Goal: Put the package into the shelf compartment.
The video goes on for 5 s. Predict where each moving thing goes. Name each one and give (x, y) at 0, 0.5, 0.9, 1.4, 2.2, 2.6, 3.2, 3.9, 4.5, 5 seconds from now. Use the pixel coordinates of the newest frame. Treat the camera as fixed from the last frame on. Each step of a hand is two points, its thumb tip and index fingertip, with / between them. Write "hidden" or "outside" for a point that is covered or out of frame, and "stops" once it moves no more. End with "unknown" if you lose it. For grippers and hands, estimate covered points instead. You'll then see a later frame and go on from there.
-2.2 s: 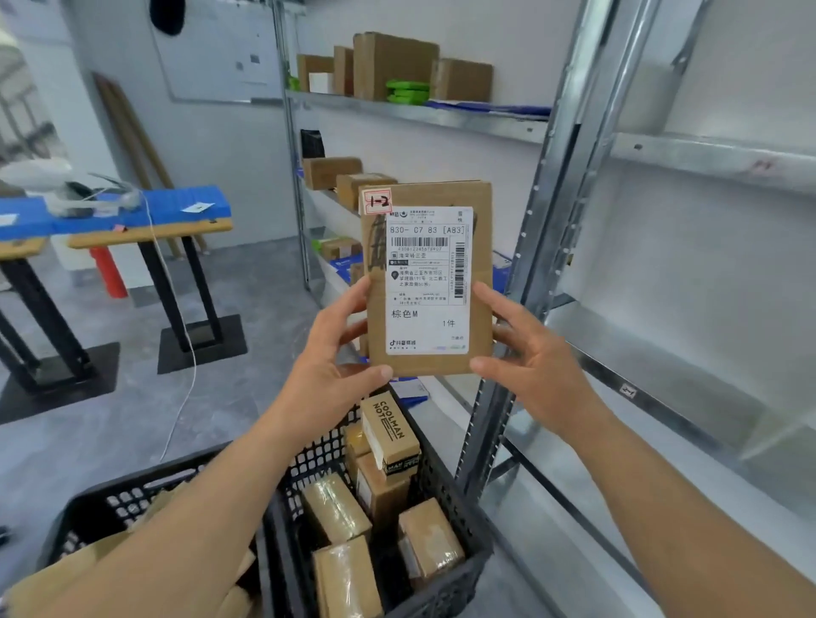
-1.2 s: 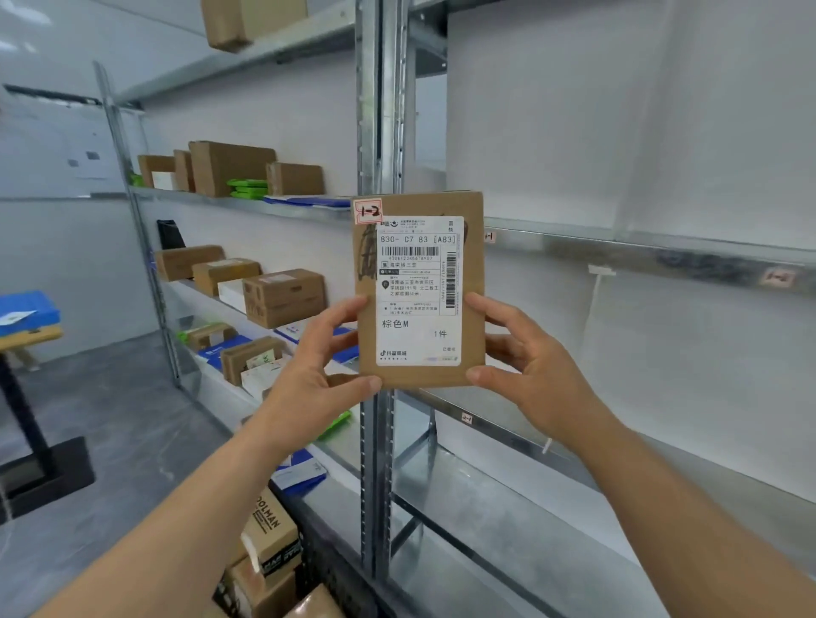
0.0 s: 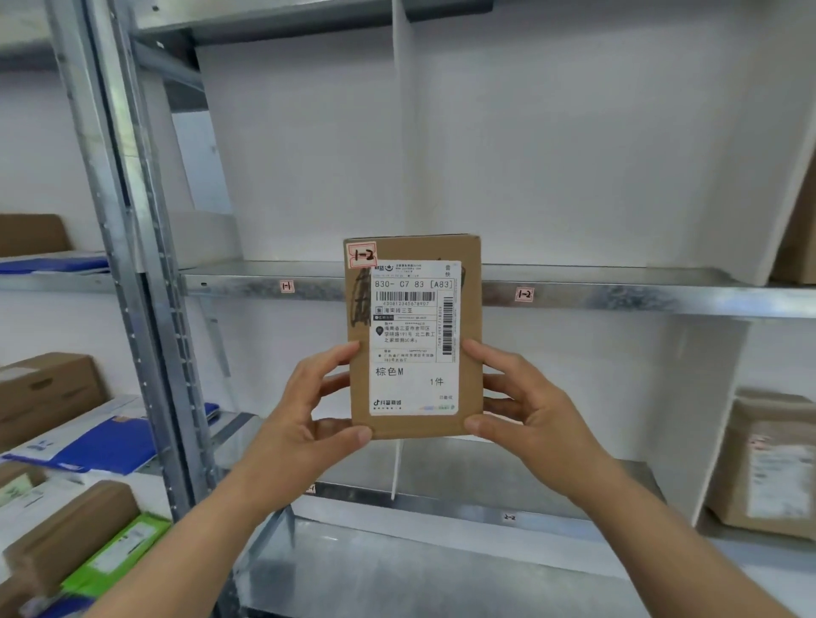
cardboard box with 1-2 sticker: (414, 336) (386, 315) (451, 210) (478, 208) (481, 214) (480, 214) (479, 215) hidden hidden hidden
left hand: (370, 428)/(358, 348) (356, 403)/(343, 325) (420, 298)/(410, 218) (450, 272)/(447, 212) (455, 259)/(446, 200) (454, 260)/(435, 204) (407, 341)/(402, 319) outside outside outside
right hand: (464, 421)/(466, 344) (448, 401)/(447, 326) (505, 301)/(505, 222) (510, 272)/(512, 215) (509, 258)/(521, 234) (508, 258)/(523, 237) (423, 337)/(431, 318) outside outside outside

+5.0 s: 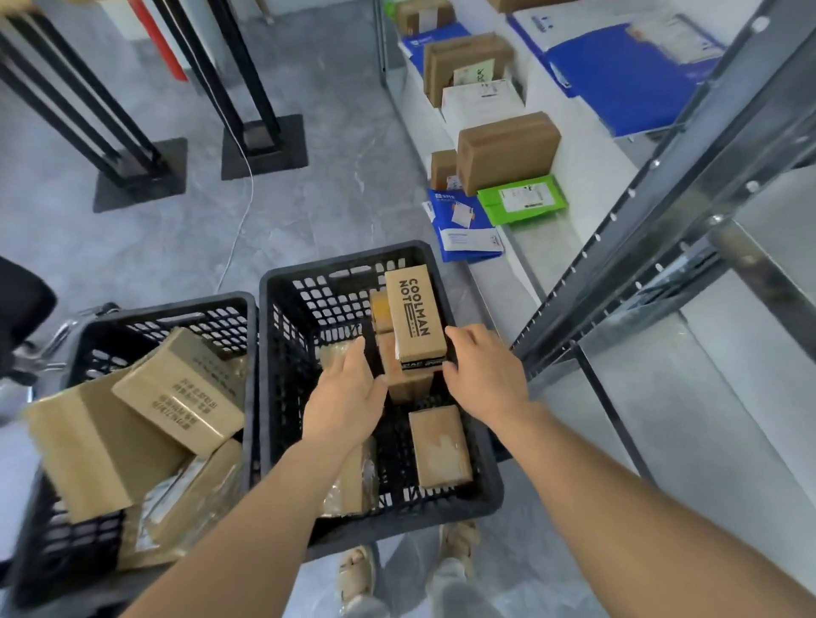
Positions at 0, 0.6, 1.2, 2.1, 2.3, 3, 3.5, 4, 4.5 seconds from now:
Coolman Note box with 2-3 sticker: (414, 316) (412, 312) (375, 323) (386, 328) (385, 325) (348, 242) (352, 135) hidden hidden
left hand: (382, 372)/(360, 330) (395, 336)/(392, 312) (369, 348)/(373, 323) (375, 370)/(358, 326) (370, 366)/(356, 318) (327, 311)/(312, 232) (304, 261)/(260, 113) unknown
right hand: (441, 354)/(443, 319) (439, 334)/(440, 312) (392, 339)/(403, 334) (404, 357)/(418, 314) (404, 358)/(417, 311) (380, 304)/(372, 219) (408, 262)/(410, 105) unknown

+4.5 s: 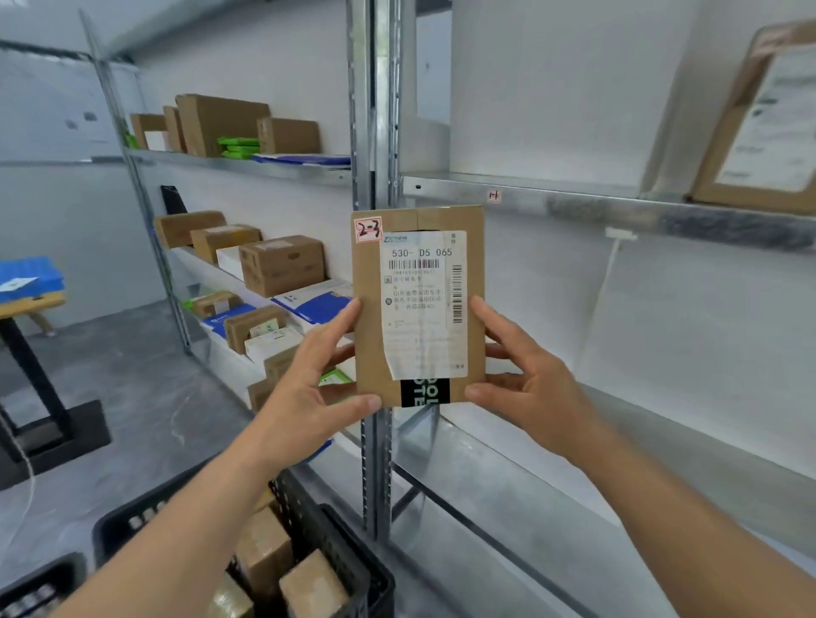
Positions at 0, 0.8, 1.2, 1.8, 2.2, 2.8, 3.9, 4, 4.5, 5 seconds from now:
Coolman Note box with 2-3 sticker: (420, 306) (705, 317) outside hidden hidden hidden hidden hidden outside outside
left hand: (375, 400)/(356, 300) (573, 427)/(580, 285) (724, 528)/(766, 357) unknown
right hand: (466, 389)/(472, 300) (755, 481)/outside outside unknown

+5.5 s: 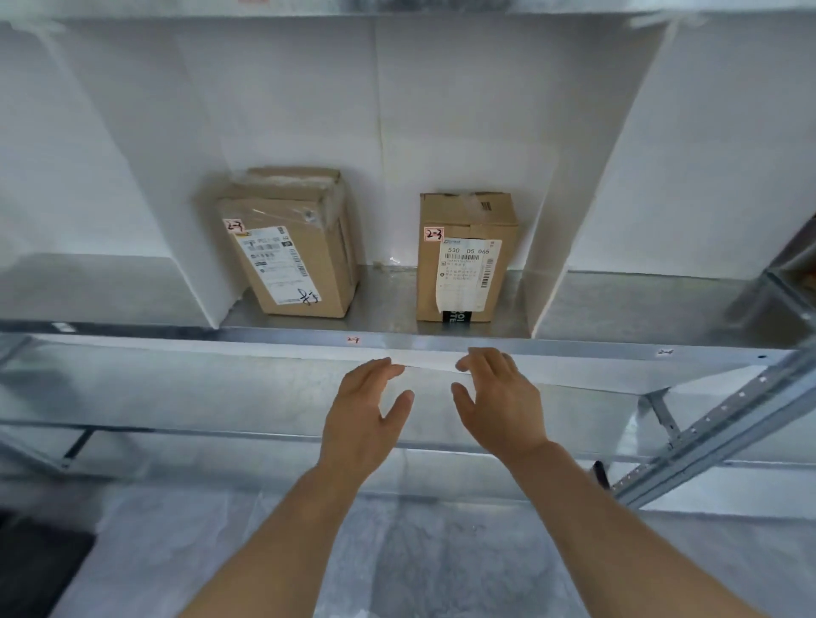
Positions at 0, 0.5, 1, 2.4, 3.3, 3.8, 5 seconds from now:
left hand: (407, 389)/(400, 363) (240, 516)/(205, 487) outside outside outside outside outside
right hand: (456, 395)/(461, 376) (273, 476)/(274, 415) outside outside outside outside outside

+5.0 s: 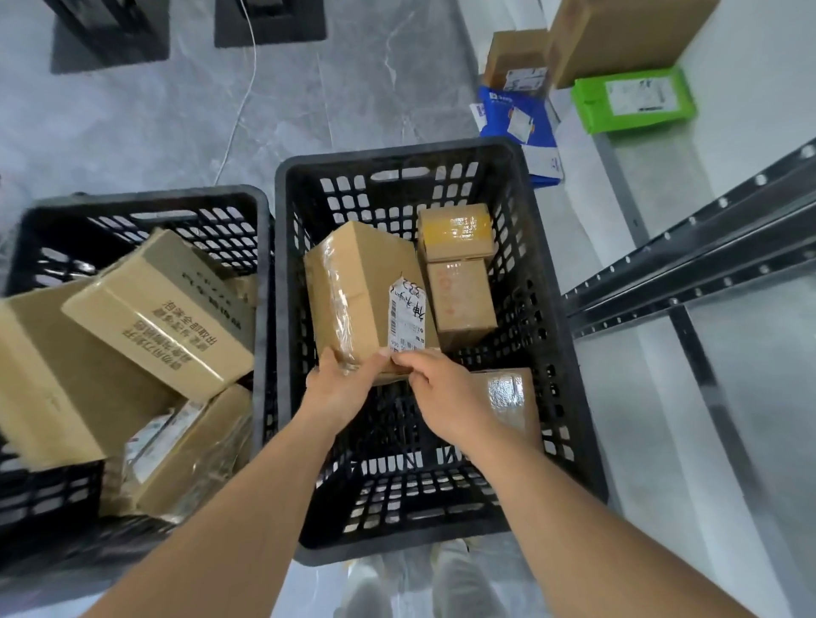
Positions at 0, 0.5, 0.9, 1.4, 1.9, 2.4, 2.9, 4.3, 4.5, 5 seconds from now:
taped box with 1-1 sticker and handwritten label: (370, 302) (376, 293) (388, 314) (380, 286) (376, 314) (376, 321) (393, 299) (440, 279) (437, 272) (533, 13)
left hand: (384, 341)/(325, 342) (350, 313)/(310, 310) (350, 307)/(353, 297) (322, 256)/(345, 261) (343, 324)/(344, 331) (326, 347)/(304, 315) (340, 309)/(347, 305) (409, 346)/(395, 274) (406, 345)/(389, 267) (423, 231)/(379, 13)
right hand: (415, 367)/(391, 350) (422, 313)/(414, 321) (418, 307)/(422, 287) (418, 236)/(418, 248) (431, 333)/(421, 333) (413, 360)/(432, 352) (429, 346)/(449, 313) (478, 340)/(482, 270) (477, 335)/(483, 264) (593, 230)/outside

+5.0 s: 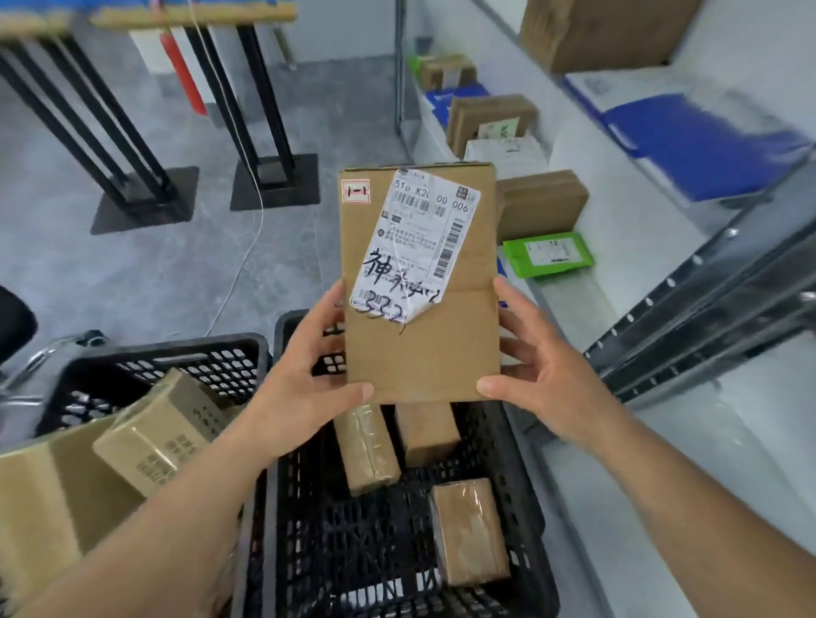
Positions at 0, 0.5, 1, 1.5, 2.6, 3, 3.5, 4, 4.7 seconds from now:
left hand: (373, 386)/(344, 283) (366, 254)/outside unknown

